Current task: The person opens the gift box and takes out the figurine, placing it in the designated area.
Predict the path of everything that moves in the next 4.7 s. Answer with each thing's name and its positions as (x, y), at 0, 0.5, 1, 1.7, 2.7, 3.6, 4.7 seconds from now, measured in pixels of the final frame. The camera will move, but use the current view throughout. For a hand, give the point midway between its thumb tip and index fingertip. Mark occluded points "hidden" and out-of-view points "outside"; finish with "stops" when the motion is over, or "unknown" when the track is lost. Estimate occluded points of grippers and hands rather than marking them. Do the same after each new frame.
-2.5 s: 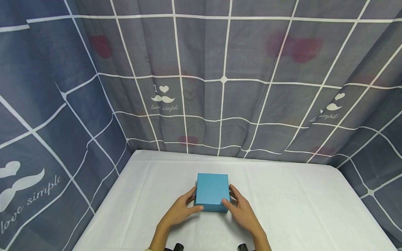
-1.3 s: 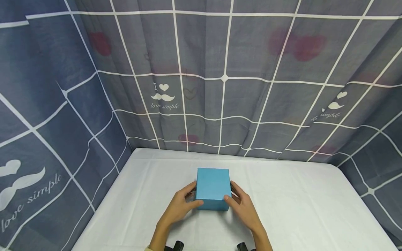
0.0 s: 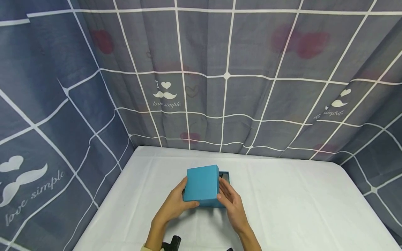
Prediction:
blue gift box lid: (202, 185) (196, 186) (195, 187) (195, 186) (175, 184) (171, 189) (172, 190)
left hand: (191, 190) (189, 192) (189, 193) (192, 190) (164, 182) (156, 188) (199, 192)
right hand: (218, 187) (210, 188) (206, 189) (206, 191) (218, 189) (220, 188) (212, 183)

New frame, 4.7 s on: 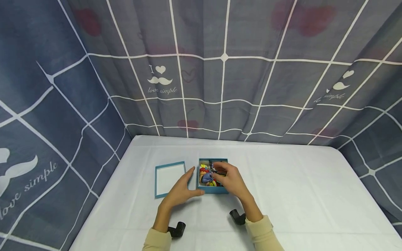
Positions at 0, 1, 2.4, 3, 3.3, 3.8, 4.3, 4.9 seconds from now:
small blue figurine: (208, 178) (207, 177) (207, 173) (213, 167) (216, 165) (223, 166) (229, 165) (235, 167)
right hand: (211, 171) (203, 178) (204, 173) (211, 165) (217, 164) (222, 167) (228, 165) (236, 166)

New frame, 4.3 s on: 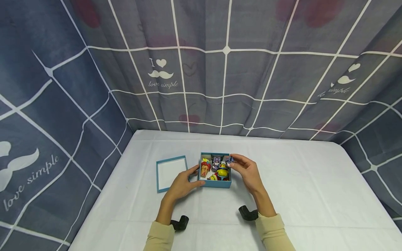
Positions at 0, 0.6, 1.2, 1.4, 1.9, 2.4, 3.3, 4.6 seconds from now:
small blue figurine: (231, 161) (236, 162) (238, 163) (239, 162) (238, 167) stops
right hand: (230, 161) (237, 162) (238, 163) (239, 163) (237, 167) (237, 167) (239, 168) (246, 162)

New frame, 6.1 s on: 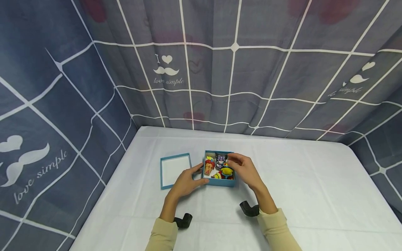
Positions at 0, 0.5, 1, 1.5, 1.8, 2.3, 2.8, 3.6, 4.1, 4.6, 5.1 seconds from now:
right hand: (226, 159) (221, 158) stops

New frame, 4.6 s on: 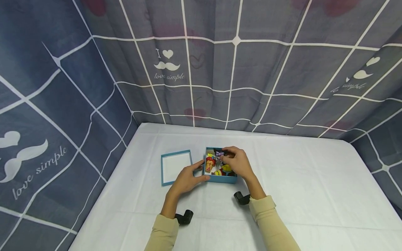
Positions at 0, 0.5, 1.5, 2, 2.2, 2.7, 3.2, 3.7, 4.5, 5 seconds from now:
black and purple figurine with pointed ears: (220, 155) (220, 156) (245, 153) (255, 157) (255, 159) (255, 162) stops
right hand: (220, 155) (220, 155) (246, 154) (257, 157) (257, 160) (257, 162) (259, 163) (260, 163) (260, 163) (264, 160)

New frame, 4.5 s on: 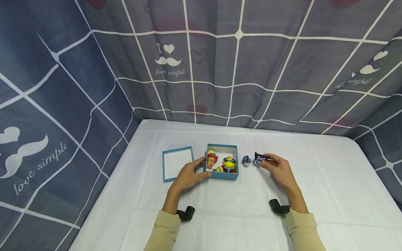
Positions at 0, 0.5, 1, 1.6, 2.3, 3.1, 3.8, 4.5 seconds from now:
right hand: (262, 160) (266, 158) (275, 156) (257, 157) (229, 155) (213, 153) (210, 155) (210, 158)

